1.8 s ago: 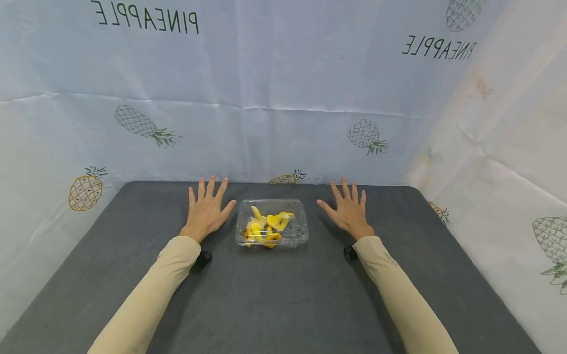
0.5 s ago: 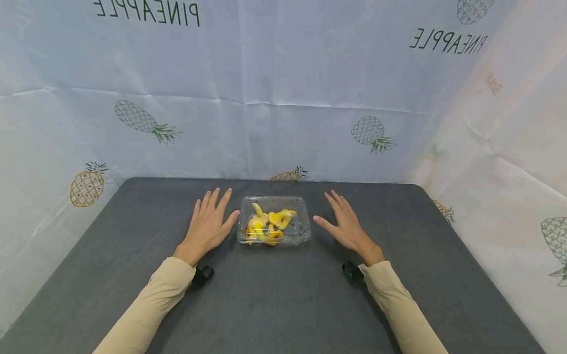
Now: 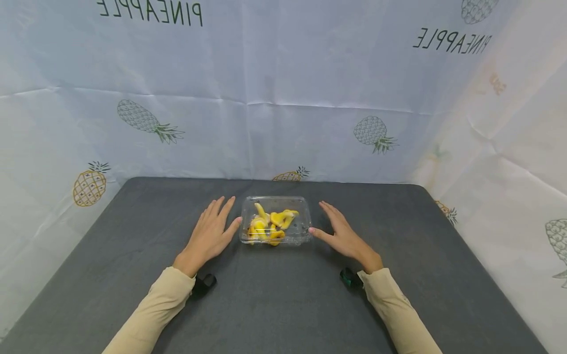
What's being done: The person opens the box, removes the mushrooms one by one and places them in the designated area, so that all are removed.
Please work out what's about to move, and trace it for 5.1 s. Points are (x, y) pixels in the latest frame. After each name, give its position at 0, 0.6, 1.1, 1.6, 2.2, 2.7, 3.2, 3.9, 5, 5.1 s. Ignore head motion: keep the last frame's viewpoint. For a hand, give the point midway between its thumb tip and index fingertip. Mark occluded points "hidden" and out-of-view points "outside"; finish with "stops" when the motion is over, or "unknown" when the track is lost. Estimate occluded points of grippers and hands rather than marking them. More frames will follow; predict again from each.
left hand: (235, 210) (237, 218) (240, 225) (241, 230) (242, 241) stops
right hand: (315, 217) (309, 225) stops

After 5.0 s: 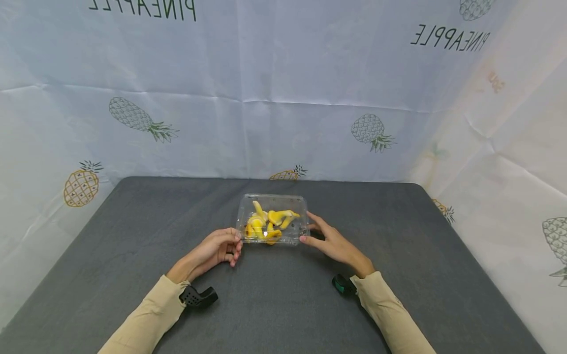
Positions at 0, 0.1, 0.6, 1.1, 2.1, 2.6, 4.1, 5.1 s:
left hand: (239, 242) (239, 242) (235, 233) (235, 217) (243, 223) unknown
right hand: (303, 225) (303, 225) (303, 226) (302, 226) (304, 232) (305, 241) stops

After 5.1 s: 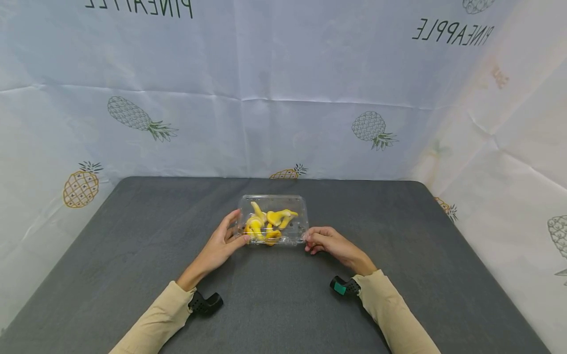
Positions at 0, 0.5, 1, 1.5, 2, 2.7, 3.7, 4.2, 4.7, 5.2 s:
right hand: (304, 242) (308, 231) (304, 227) (306, 225) (306, 222) (307, 211) (304, 196) (299, 204) (299, 208) (292, 206)

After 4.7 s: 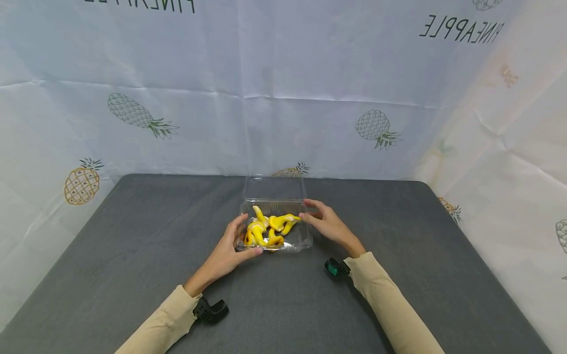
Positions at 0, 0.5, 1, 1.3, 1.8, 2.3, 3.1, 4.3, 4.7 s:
yellow chanterelle mushroom: (278, 222) (278, 222) (278, 222) (278, 222) (278, 222) (276, 220) (276, 218) (290, 207) (302, 204)
right hand: (301, 208) (294, 206) (283, 213) (277, 218) (271, 221) (269, 224) (268, 223) (282, 210) (296, 207)

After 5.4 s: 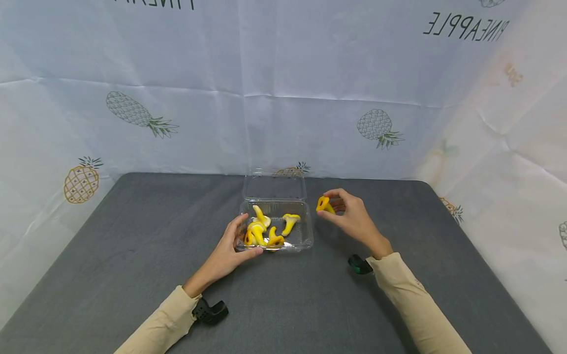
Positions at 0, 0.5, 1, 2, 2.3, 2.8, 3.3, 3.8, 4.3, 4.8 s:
yellow chanterelle mushroom: (325, 206) (337, 205) (346, 205) (358, 209) stops
right hand: (322, 206) (333, 204) (343, 203) (355, 204) (357, 206) (357, 205) (357, 201) (346, 198) (328, 203) (314, 207)

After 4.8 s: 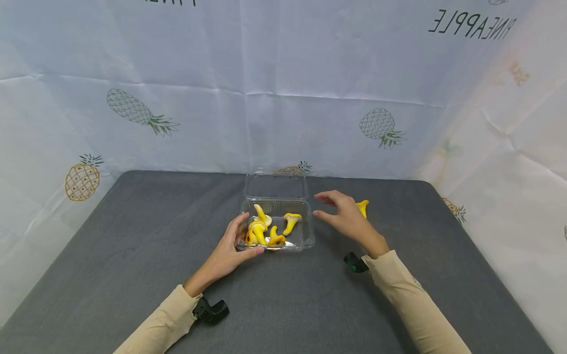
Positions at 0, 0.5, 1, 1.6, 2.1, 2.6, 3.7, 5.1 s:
right hand: (315, 207) (305, 209) (295, 213) (290, 219) (287, 221) (281, 222) (280, 228) (281, 229)

